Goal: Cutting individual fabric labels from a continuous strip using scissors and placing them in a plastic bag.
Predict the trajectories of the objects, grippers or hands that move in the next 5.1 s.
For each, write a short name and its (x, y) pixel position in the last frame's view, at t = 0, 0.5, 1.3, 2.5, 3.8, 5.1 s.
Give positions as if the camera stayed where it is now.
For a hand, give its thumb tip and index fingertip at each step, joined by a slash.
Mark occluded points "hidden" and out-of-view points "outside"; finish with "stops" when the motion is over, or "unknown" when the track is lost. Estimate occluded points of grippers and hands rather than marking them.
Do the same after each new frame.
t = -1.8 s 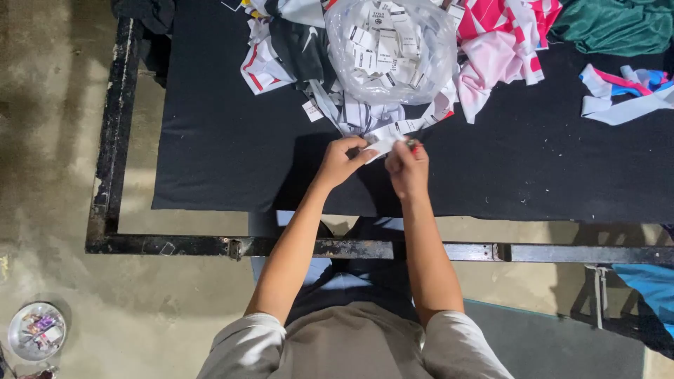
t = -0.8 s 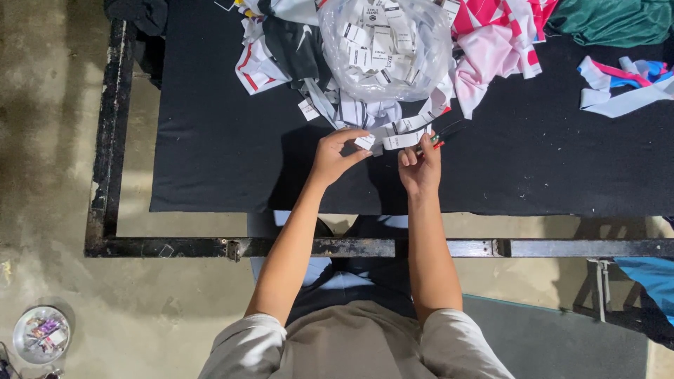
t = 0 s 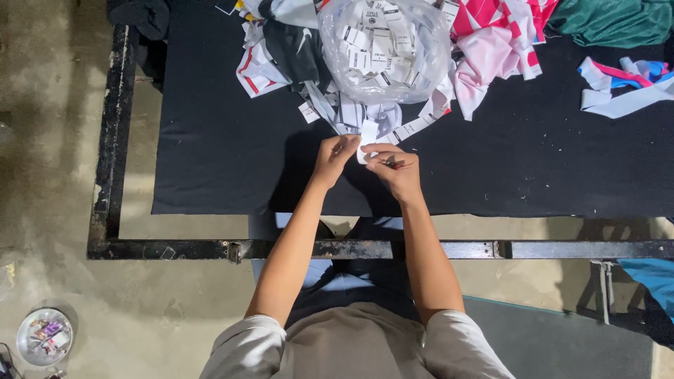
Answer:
red-handled thread snips: (391, 162) (383, 165) (378, 167) (427, 147) (412, 150) (382, 159)
left hand: (358, 141)/(361, 144) (356, 135)/(353, 139) (351, 132)/(351, 135) (372, 147)/(369, 146) (376, 151)/(371, 153) (371, 157)/(375, 142)
right hand: (362, 168)/(368, 164) (363, 166)/(362, 164) (362, 166)/(361, 165) (406, 137)/(411, 142) (390, 141)/(398, 144) (375, 148)/(379, 148)

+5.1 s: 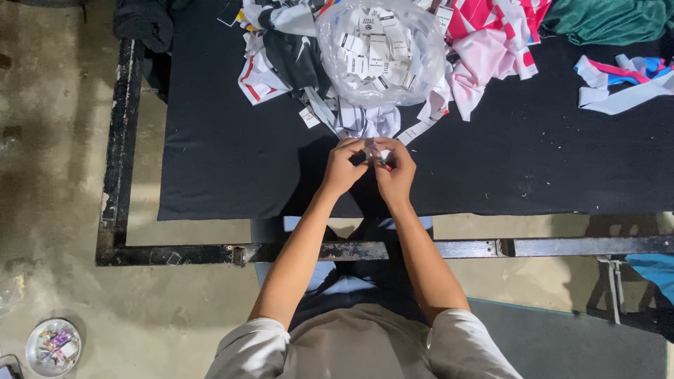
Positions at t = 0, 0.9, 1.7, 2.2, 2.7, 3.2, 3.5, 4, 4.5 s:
red-handled thread snips: (381, 160) (405, 149) (378, 62) (374, 148) (361, 157) (412, 147) (420, 146) (422, 146) (389, 155)
long white label strip: (415, 131) (415, 131) (386, 146) (410, 125) (396, 133) (367, 123) (369, 120) (369, 127) (365, 136)
short white label piece: (371, 153) (366, 150) (400, 50) hidden hidden hidden hidden hidden hidden
left hand: (370, 159)/(374, 143) (375, 145)/(369, 155) (366, 148)/(367, 142) (350, 133)/(353, 128) (344, 133)/(347, 122) (319, 126)/(320, 119) (311, 124)/(312, 118) (328, 129)/(321, 118) (359, 148)/(356, 119)
right hand: (374, 150)/(378, 149) (380, 146)/(388, 139) (396, 76)/(394, 64) (369, 134)/(364, 120) (351, 152)/(350, 125) (408, 133)/(408, 115) (420, 132)/(422, 115) (416, 132)/(414, 115) (378, 147)/(371, 128)

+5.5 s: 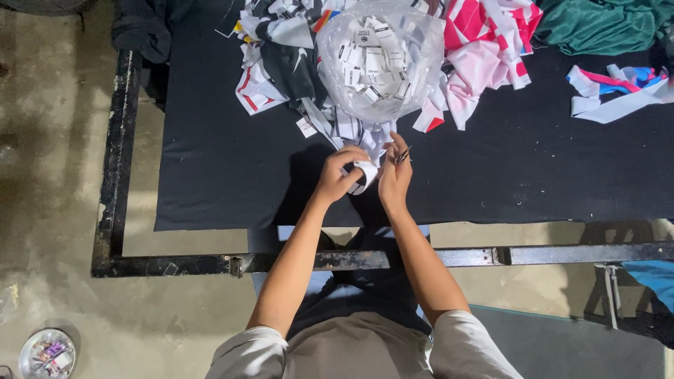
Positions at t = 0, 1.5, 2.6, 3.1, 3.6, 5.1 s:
red-handled thread snips: (401, 156) (399, 149) (413, 148) (428, 149) (417, 154) (406, 152)
long white label strip: (366, 172) (362, 185) (379, 179) (393, 184) (389, 180) (366, 178)
left hand: (364, 166)/(370, 161) (381, 176)/(381, 171) (385, 186)/(382, 187) (383, 222)/(387, 222) (366, 227)/(365, 230) (366, 160)/(365, 164)
right hand: (393, 150)/(392, 134) (377, 149)/(379, 148) (396, 146)/(407, 134) (405, 146)/(418, 135) (408, 157)/(430, 130) (384, 154)/(389, 140)

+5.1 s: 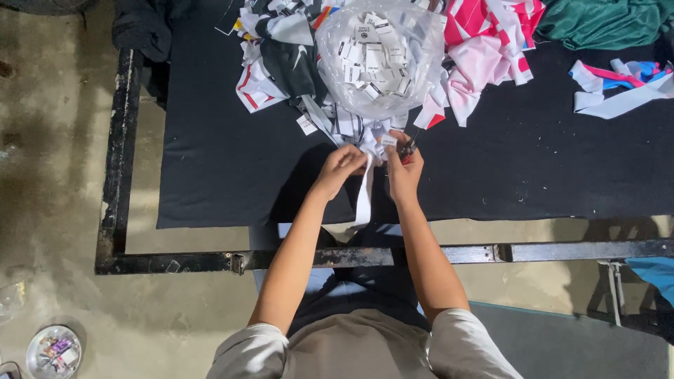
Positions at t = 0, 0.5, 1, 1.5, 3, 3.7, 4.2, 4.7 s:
red-handled thread snips: (408, 147) (414, 150) (379, 159) (458, 149) (364, 174) (404, 158) (478, 158) (492, 166)
long white label strip: (368, 174) (378, 169) (358, 171) (386, 143) (369, 150) (369, 140) (392, 138) (397, 141)
left hand: (368, 156)/(366, 159) (373, 161)/(367, 149) (361, 157)/(363, 156) (348, 149)/(349, 143) (355, 146)/(348, 138) (342, 143)/(334, 133) (314, 131)/(306, 127) (297, 129)/(291, 127)
right hand: (386, 150)/(391, 135) (392, 145)/(390, 142) (366, 157)/(365, 145) (441, 137)/(449, 119) (360, 171)/(361, 137) (392, 155)/(409, 120) (466, 142)/(488, 129) (484, 146)/(506, 137)

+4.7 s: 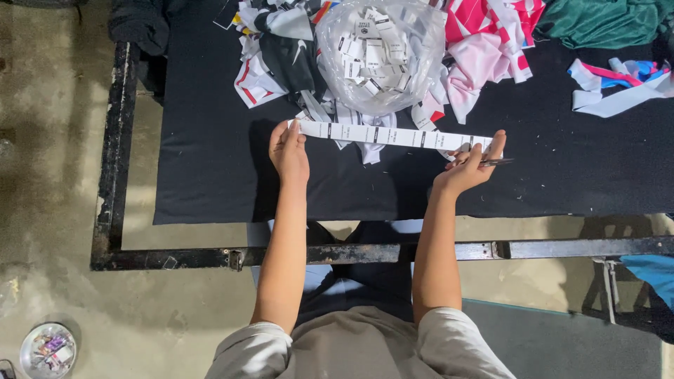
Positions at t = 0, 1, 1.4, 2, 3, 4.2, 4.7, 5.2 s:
red-handled thread snips: (490, 162) (369, 156) (382, 164) (463, 154) (478, 146) (360, 167) (375, 164) (419, 151)
long white label strip: (395, 137) (425, 142) (426, 142) (393, 126) (384, 134) (422, 154) (420, 154) (395, 129)
left hand: (295, 125)/(289, 122) (345, 146)/(350, 154) (349, 149)/(356, 157) (316, 131)/(315, 140) (283, 123)/(280, 118) (333, 128)/(331, 125) (335, 132)/(335, 130) (327, 127)/(325, 125)
right hand: (482, 143)/(504, 133) (355, 157)/(347, 148) (392, 144)/(363, 128) (476, 139)/(465, 115) (464, 139)/(463, 140) (347, 168)/(362, 125) (357, 157)/(375, 116) (399, 144)/(424, 115)

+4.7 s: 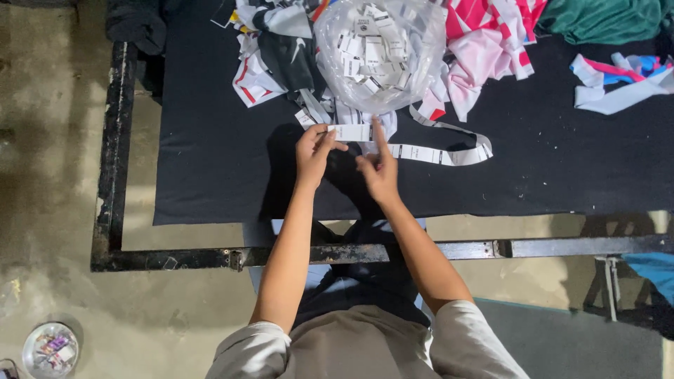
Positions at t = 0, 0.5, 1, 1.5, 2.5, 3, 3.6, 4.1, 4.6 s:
red-handled thread snips: (375, 164) (420, 150) (421, 150) (420, 150) (410, 155) (410, 156) (409, 151) (394, 144) (378, 135)
long white label strip: (421, 154) (395, 128) (396, 128) (394, 129) (390, 133) (389, 136) (426, 143) (437, 142) (437, 142)
left hand: (334, 131)/(335, 130) (327, 126)/(325, 125) (325, 128)/(322, 126) (329, 130)/(326, 129) (316, 135)/(316, 132) (306, 133)/(310, 133) (377, 168)/(379, 151) (337, 135)/(335, 116) (349, 142)/(343, 122)
right hand: (357, 157)/(375, 116) (400, 144)/(424, 114) (400, 143)/(424, 114) (398, 145)/(421, 114) (390, 147)/(417, 116) (390, 148)/(414, 119) (387, 147)/(392, 122) (382, 146)/(393, 134) (375, 143)/(375, 133)

